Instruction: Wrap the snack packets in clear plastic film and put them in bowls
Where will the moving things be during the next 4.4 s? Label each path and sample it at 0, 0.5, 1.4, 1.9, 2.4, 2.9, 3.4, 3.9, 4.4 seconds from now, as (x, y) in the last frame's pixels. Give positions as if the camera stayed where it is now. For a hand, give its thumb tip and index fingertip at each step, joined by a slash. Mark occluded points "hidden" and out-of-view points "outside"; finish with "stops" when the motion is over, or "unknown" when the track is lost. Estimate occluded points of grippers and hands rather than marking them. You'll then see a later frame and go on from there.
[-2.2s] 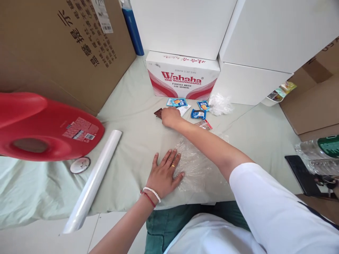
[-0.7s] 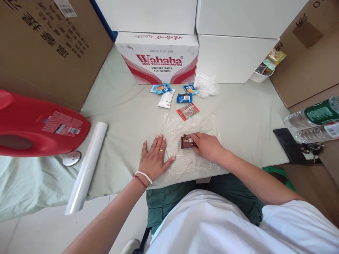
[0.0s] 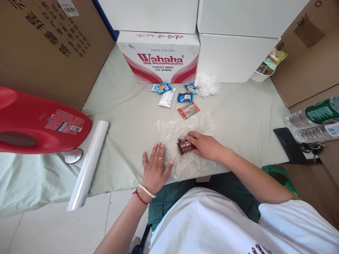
brown snack packet: (186, 145) (192, 142) (190, 141) stops
clear plastic film sheet: (188, 152) (194, 150) (189, 138) (186, 134) (188, 135) (184, 140) (189, 140) (194, 139) (199, 142)
left hand: (170, 161)/(163, 144) (188, 150)/(189, 138) (166, 142)/(166, 144) (168, 157)/(176, 150) (184, 147)/(190, 140) (164, 138)/(155, 129) unknown
right hand: (194, 149)/(185, 138) (219, 159)/(214, 156) (213, 133)/(210, 135) (196, 117)/(196, 112) (189, 128)/(187, 129) (193, 149)/(182, 141) (193, 149)/(180, 146) (192, 151)/(182, 150) (213, 143)/(212, 141)

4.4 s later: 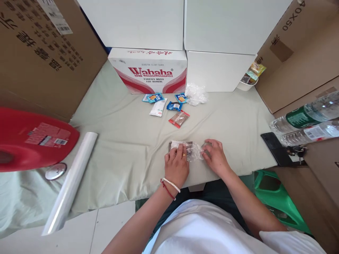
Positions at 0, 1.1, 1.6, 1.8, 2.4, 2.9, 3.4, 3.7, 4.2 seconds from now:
brown snack packet: (181, 147) (192, 135) (222, 96) (218, 94) stops
clear plastic film sheet: (190, 150) (192, 135) (222, 96) (218, 94) stops
clear plastic film sheet: hidden hidden hidden hidden (210, 92) (214, 149) (199, 149) (201, 152) (194, 158)
crumpled clear plastic film: (196, 94) (196, 94) (196, 94) (196, 94) (200, 99) (204, 101) stops
left hand: (184, 159)/(186, 145) (151, 171)/(153, 168) (151, 169)/(153, 166) (152, 169)/(153, 166) (148, 173)/(150, 170) (209, 165)/(196, 142) (177, 147)/(172, 147) (181, 148)/(176, 148) (177, 151)/(173, 151)
right hand: (203, 150)/(203, 148) (198, 136)/(194, 133) (224, 89)/(225, 89) (224, 83)/(222, 86) (218, 96)/(222, 97) (238, 166)/(233, 164) (229, 166)/(229, 167) (223, 154)/(221, 140) (205, 145)/(204, 148)

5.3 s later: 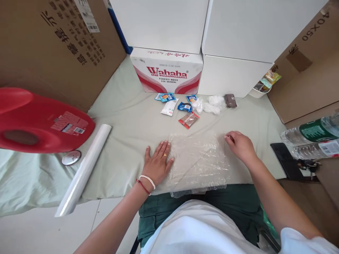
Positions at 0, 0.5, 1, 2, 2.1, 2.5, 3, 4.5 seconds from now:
red-edged snack packet: (189, 119) (185, 123) (187, 158) (192, 155) stops
dark blue snack packet: (185, 107) (185, 107) (185, 107) (185, 107) (185, 107) (185, 107) (188, 126) (191, 159)
clear plastic film sheet: (198, 105) (198, 105) (198, 105) (204, 95) (205, 96) stops
left hand: (172, 158)/(171, 144) (176, 162)/(174, 146) (174, 161)/(173, 146) (172, 160)/(172, 146) (172, 160)/(173, 146) (173, 160)/(173, 146) (173, 160)/(172, 145) (172, 184)/(175, 179)
right hand: (223, 138)/(223, 141) (192, 123)/(183, 118) (194, 161)/(184, 150) (202, 100)/(208, 92) (201, 100)/(208, 92) (193, 105)/(194, 101) (189, 132)/(186, 123) (218, 175)/(211, 174)

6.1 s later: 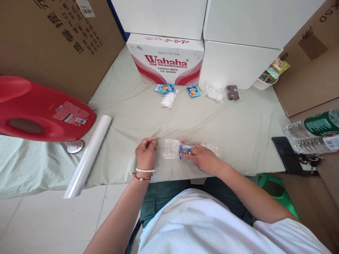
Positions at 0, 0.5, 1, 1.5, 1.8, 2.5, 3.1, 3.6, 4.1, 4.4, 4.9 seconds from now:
red-edged snack packet: (191, 145) (190, 145) (199, 148) (184, 143) (185, 143) (197, 151) (249, 112) (245, 90) stops
dark blue snack packet: (185, 150) (185, 150) (191, 148) (182, 147) (182, 151) (201, 145) hidden hidden hidden hidden hidden
clear plastic film sheet: (183, 149) (191, 149) (201, 149) (184, 145) (183, 148) (198, 150) (249, 112) (245, 90) stops
clear plastic film sheet: (207, 89) (207, 89) (207, 89) (207, 89) (207, 89) (207, 89) (207, 89) (207, 89) (203, 87) (207, 125) (206, 156)
left hand: (158, 143)/(161, 140) (177, 149)/(176, 149) (193, 159)/(196, 147) (190, 161)/(193, 149) (173, 162)/(179, 160) (195, 158)/(191, 145) (174, 148)/(172, 144) (153, 160)/(153, 153) (152, 160)/(154, 155) (162, 151)/(166, 151) (192, 142)/(190, 150)
right hand: (194, 157)/(181, 155) (191, 157)/(180, 156) (211, 151)/(212, 144) (188, 145)/(186, 146) (178, 156)/(181, 143) (203, 145)/(197, 143) (257, 105)/(254, 103) (249, 84)/(250, 85) (206, 84)/(204, 84) (214, 121)/(210, 121) (220, 156)/(217, 157)

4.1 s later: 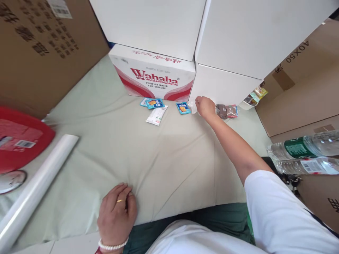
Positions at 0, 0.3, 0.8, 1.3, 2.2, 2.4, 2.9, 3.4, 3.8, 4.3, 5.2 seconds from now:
clear plastic film sheet: (193, 107) (198, 149) (197, 186) (182, 200) (187, 195) (185, 195) (186, 201) (179, 188) (179, 189) (180, 181) (177, 178)
left hand: (130, 194)/(133, 189) (144, 187)/(150, 183) (182, 171)/(178, 179) (170, 173)/(169, 178) (172, 171)/(174, 172) (177, 175)/(177, 174) (183, 175)/(178, 175) (153, 170)/(158, 174) (182, 185)/(178, 191) (169, 177)/(166, 182) (156, 169)/(153, 170)
right hand: (197, 104)/(194, 103) (206, 146)/(201, 145) (212, 187)/(208, 186) (202, 210)/(188, 190) (195, 192)/(196, 188) (185, 189)/(182, 188) (182, 194)/(185, 193) (200, 186)/(201, 183) (188, 192)/(185, 187) (211, 171)/(203, 171) (194, 175)/(195, 176)

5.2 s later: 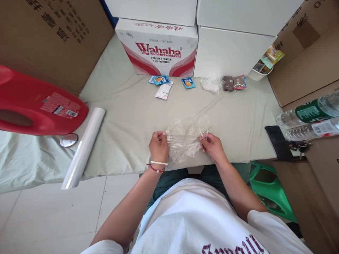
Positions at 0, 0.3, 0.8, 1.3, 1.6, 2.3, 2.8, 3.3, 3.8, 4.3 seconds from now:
clear plastic film sheet: (184, 141) (194, 137) (197, 137) (200, 140) (205, 142) (211, 135) (203, 135) stops
left hand: (166, 132)/(164, 134) (180, 141)/(185, 138) (181, 143)/(182, 134) (187, 152)/(184, 138) (186, 153)/(188, 143) (181, 120)/(181, 122) (180, 132)/(179, 129) (184, 140)/(176, 151) (176, 147)/(169, 159) (190, 147)/(183, 149)
right hand: (199, 137)/(200, 140) (198, 139)/(199, 141) (213, 143)/(213, 141) (211, 154)/(208, 151) (231, 152)/(225, 148) (197, 152)/(191, 142) (192, 152)/(189, 141) (190, 155)/(185, 143) (191, 155)/(187, 140) (192, 155)/(190, 138)

